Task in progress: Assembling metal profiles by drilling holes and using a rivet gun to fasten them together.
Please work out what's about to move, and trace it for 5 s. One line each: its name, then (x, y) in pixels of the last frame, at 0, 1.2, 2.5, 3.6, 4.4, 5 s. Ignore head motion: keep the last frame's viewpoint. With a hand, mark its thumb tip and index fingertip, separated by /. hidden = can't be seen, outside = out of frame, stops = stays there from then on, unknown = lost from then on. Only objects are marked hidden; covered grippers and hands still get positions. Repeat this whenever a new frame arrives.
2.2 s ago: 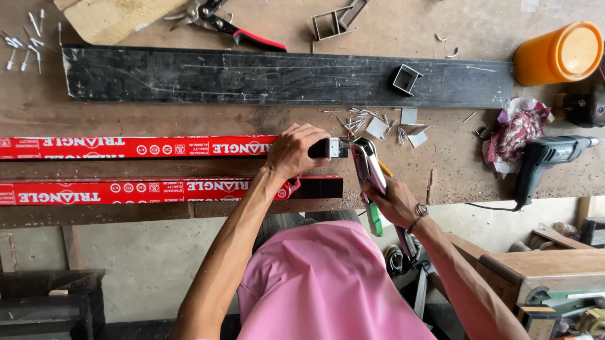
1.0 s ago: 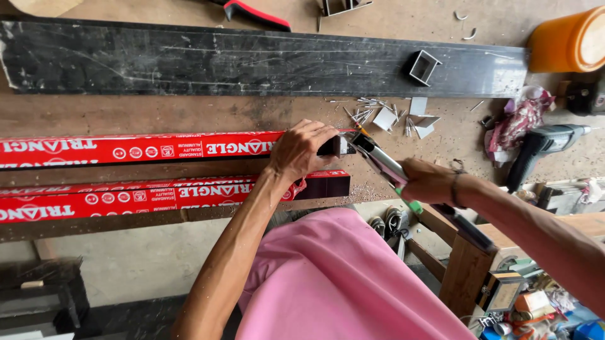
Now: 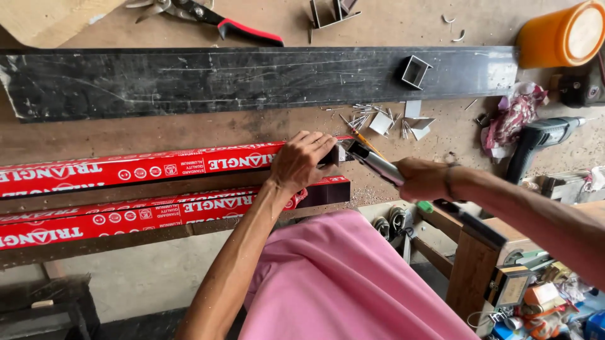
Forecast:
hand rivet gun with green and black grips: (395, 176) (465, 263) (462, 148) stops
dark teal corded electric drill: (539, 138) (539, 138) hidden (414, 224) (415, 225) (396, 214)
left hand: (335, 163)/(333, 143) (338, 162)/(340, 141) (348, 165)/(345, 142) (342, 167)/(338, 141) stops
right hand: (412, 201)/(404, 194) (455, 263)/(463, 285) unknown

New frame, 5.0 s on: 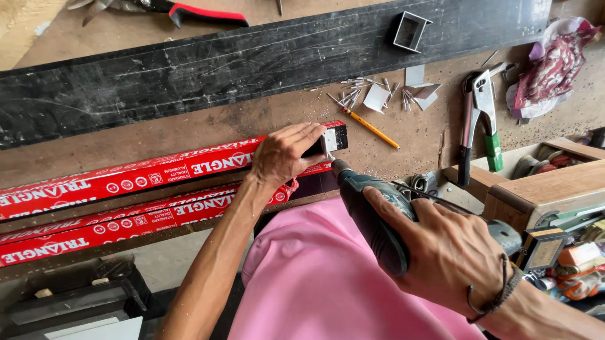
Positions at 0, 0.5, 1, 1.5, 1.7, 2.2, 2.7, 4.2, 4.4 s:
dark teal corded electric drill: (383, 215) (381, 204) (388, 206) (393, 203) (396, 200) (395, 201) (408, 207) (387, 180) (386, 177)
right hand: (385, 251)/(370, 187) (389, 241)/(357, 191) (390, 230)/(354, 197) (397, 228)/(357, 191) (396, 218)/(354, 194) (401, 221)/(354, 191) (430, 242)/(390, 184) (404, 216)/(377, 157) (402, 206)/(372, 153)

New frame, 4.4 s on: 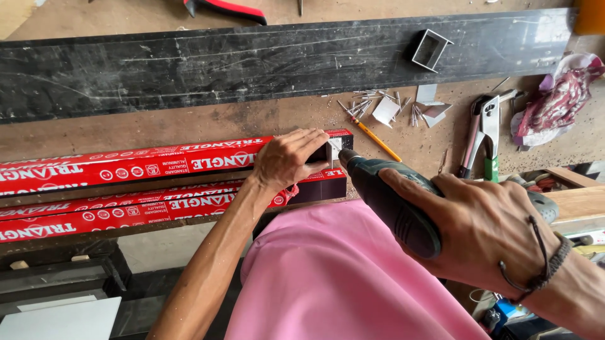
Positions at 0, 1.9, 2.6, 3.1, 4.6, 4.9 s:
hand rivet gun with green and black grips: (483, 134) (483, 134) (483, 134) (476, 138) (441, 215) (389, 197)
dark teal corded electric drill: (397, 198) hidden (595, 136) (584, 135) stops
left hand: (331, 162)/(327, 136) (336, 165)/(333, 135) (405, 116)/(404, 101) (423, 112)/(423, 111) (446, 235)/(397, 154) (341, 181)/(334, 126)

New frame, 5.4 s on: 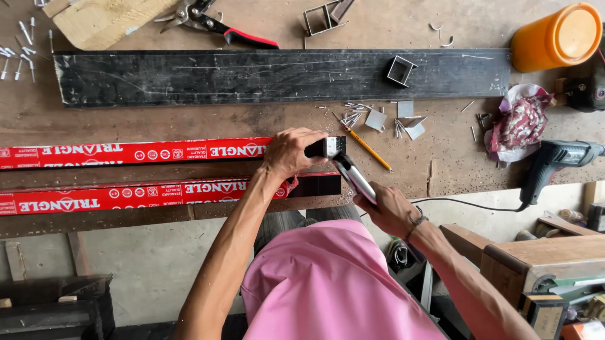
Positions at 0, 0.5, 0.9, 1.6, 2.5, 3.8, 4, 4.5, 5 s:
hand rivet gun with green and black grips: (363, 187) (357, 180) (366, 181) (372, 188) (405, 221) (407, 180) (413, 181) (406, 191) (394, 168)
left hand: (328, 160)/(326, 135) (328, 162)/(328, 137) (328, 158)/(325, 138) (328, 159)/(325, 139) (318, 124)/(323, 114) (387, 158)/(377, 175) (383, 158)/(373, 174) (391, 152)/(380, 163) (341, 169)/(334, 135)
right hand: (356, 200)/(369, 205) (355, 197)/(372, 200) (357, 198)/(368, 199) (376, 214)/(376, 207) (401, 238)/(410, 230) (401, 197)/(413, 216) (406, 199)/(420, 216) (410, 214)/(404, 208) (380, 185)/(388, 183)

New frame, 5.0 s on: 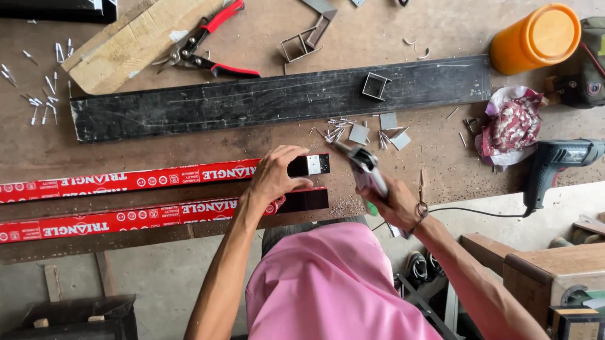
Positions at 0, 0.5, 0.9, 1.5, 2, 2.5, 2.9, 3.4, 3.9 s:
hand rivet gun with green and black grips: (372, 179) (344, 187) (335, 179) (345, 181) (334, 177) (331, 178) (329, 176) (439, 281) (463, 158)
right hand: (359, 197)/(369, 194) (348, 201)/(356, 204) (339, 201)/(348, 197) (359, 214)/(362, 209) (341, 199)/(350, 197) (342, 202)/(353, 195) (342, 193)/(350, 194) (432, 285)/(442, 290) (438, 170)/(446, 166)

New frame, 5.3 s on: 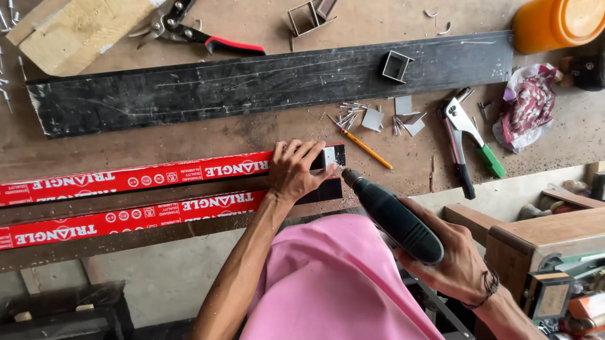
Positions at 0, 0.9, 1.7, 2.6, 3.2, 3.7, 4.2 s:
dark teal corded electric drill: (397, 219) (374, 195) (378, 190) (378, 184) (566, 181) (574, 145) (584, 149)
left hand: (338, 166)/(323, 143) (328, 172)/(322, 144) (326, 172)/(322, 147) (325, 172)/(320, 148) (336, 134)/(333, 120) (412, 99)/(432, 77) (382, 163)/(387, 161)
right hand: (401, 255)/(402, 199) (379, 218)/(368, 169) (388, 205)/(342, 181) (379, 200)/(351, 172) (520, 200)/(575, 170) (530, 144)/(590, 134) (534, 153)/(586, 150)

